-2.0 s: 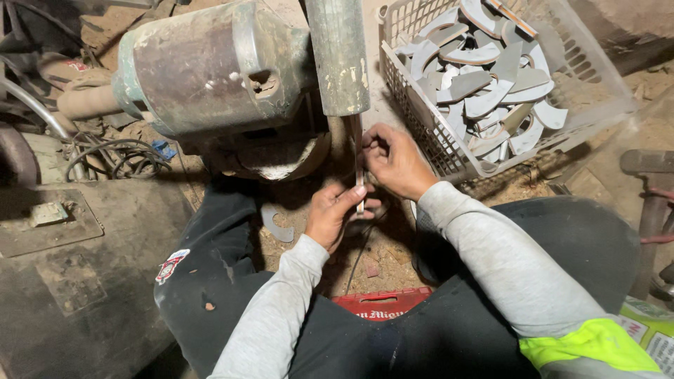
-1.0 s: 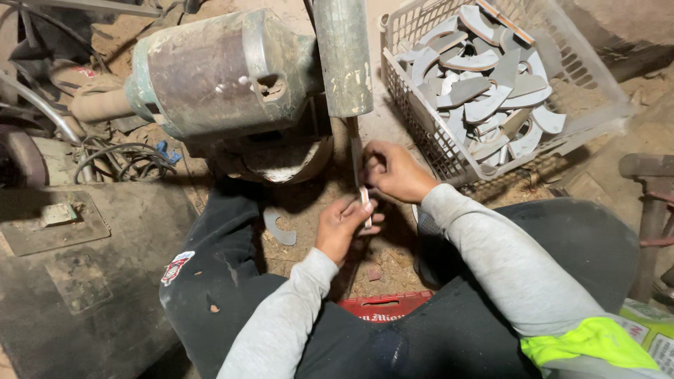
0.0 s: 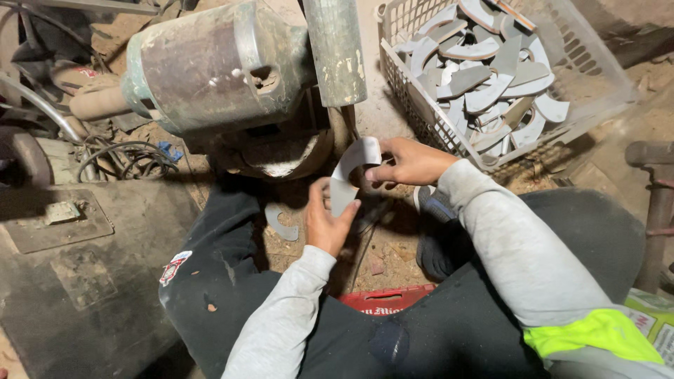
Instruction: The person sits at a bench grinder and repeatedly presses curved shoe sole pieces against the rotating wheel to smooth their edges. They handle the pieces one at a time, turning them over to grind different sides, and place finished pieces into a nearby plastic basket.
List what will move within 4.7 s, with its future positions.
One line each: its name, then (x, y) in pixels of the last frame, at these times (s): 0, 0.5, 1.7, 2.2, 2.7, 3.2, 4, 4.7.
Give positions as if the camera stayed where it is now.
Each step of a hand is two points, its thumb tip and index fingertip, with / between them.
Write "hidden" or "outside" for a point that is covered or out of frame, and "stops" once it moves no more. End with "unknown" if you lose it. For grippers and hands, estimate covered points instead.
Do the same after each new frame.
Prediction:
curved gray sole piece with orange-striped edge: (347, 168) (426, 145) (497, 92) (513, 91) stops
curved gray and white sole piece: hidden (371, 205) (380, 204) (384, 149) (374, 146) (371, 126) (378, 154) (374, 159)
left hand: (356, 205)/(331, 183) (378, 218)/(366, 202) (388, 197)/(392, 202) (397, 178)/(395, 151) (389, 162)/(395, 168) (381, 140)/(385, 133) (394, 173)/(399, 166) (381, 187)/(375, 180)
right hand: (372, 177)/(369, 164) (445, 123)/(444, 116) (483, 85)/(489, 76) (393, 111)/(399, 113) (366, 106)/(372, 108) (363, 82)/(371, 84) (372, 115)/(379, 114) (382, 134)/(376, 125)

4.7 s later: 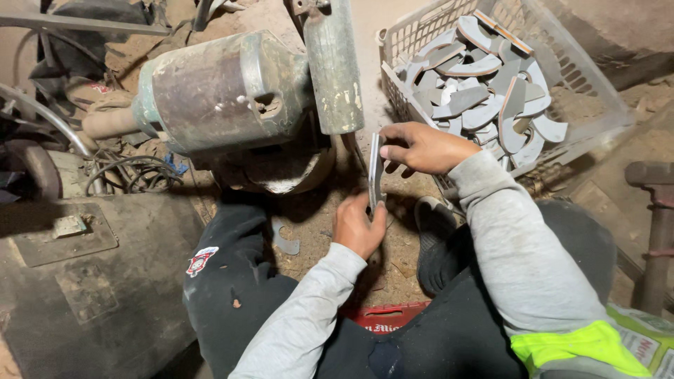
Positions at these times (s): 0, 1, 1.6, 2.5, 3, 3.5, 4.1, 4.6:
curved gray and white sole piece: (375, 177) (375, 154) (382, 178) (380, 151) (376, 177) (409, 160) (408, 158) (398, 159)
left hand: (381, 205)/(376, 197) (383, 167)/(394, 162) (401, 208)/(372, 185) (374, 177)/(381, 178) (378, 209)/(373, 206) (434, 188)/(438, 199) (439, 182)/(443, 199) (410, 185)/(422, 188)
right hand: (383, 153)/(377, 144) (365, 110)/(371, 112) (377, 162)/(381, 151) (368, 117)/(369, 119) (378, 157)/(380, 148) (379, 133)/(379, 131) (375, 133)/(376, 129) (372, 123)/(374, 116)

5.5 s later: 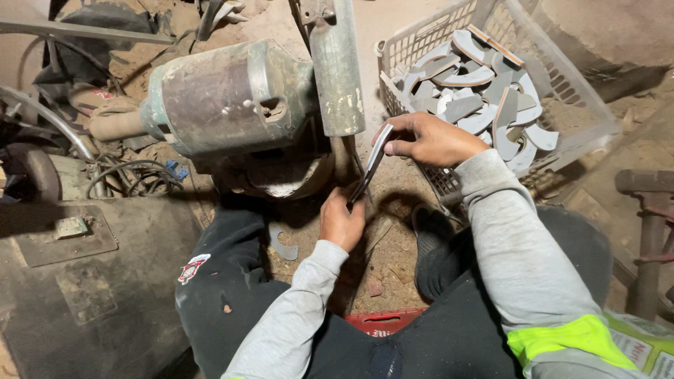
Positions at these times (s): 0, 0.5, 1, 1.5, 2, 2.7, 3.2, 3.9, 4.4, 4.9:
curved gray and white sole piece: (371, 164) (402, 169) (409, 162) (408, 162) (382, 162) (375, 184) (385, 189) (406, 163) (401, 151) (397, 161)
left hand: (362, 199)/(358, 188) (421, 198)/(427, 201) (438, 191)/(446, 203) (428, 186)/(437, 192) (373, 181)/(385, 183) (370, 211)/(366, 214) (371, 199)/(359, 206) (402, 194)/(410, 199) (366, 228)/(365, 217) (380, 223)/(374, 216)
right hand: (386, 150)/(381, 141) (376, 141)/(375, 132) (374, 142)/(375, 136) (374, 131)/(376, 127) (376, 118)/(378, 115) (387, 174)/(379, 167) (403, 167)/(403, 131) (376, 129)/(384, 132) (371, 117)/(377, 113) (370, 131)/(376, 123)

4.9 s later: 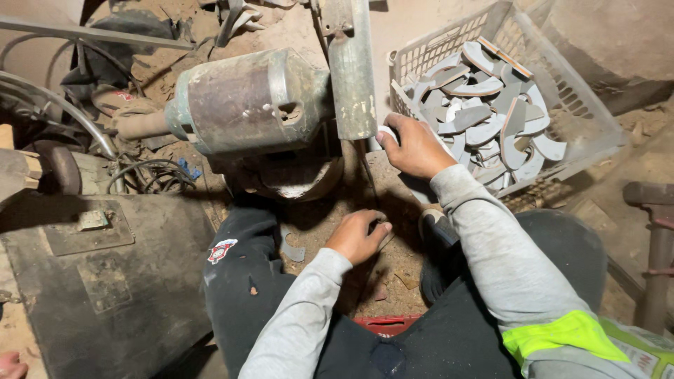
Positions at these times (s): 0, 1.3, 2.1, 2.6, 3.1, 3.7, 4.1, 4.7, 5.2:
curved gray and white sole piece: (405, 166) (408, 169) (407, 172) (411, 169) (391, 187) (394, 146) (392, 144) (377, 141) (379, 122)
left hand: (387, 227)/(381, 220) (418, 197)/(427, 207) (412, 204)/(408, 207) (420, 196)/(419, 207) (418, 214)/(417, 223) (451, 145)/(469, 130) (448, 141)/(469, 129) (399, 181)/(401, 181) (388, 166)/(391, 170)
right hand: (380, 136)/(386, 129) (381, 135)/(387, 132) (386, 143)/(387, 138) (380, 135)/(383, 127) (385, 159)/(401, 160) (384, 135)/(393, 138) (381, 130)/(394, 131) (379, 135)/(389, 130) (375, 111)/(382, 109)

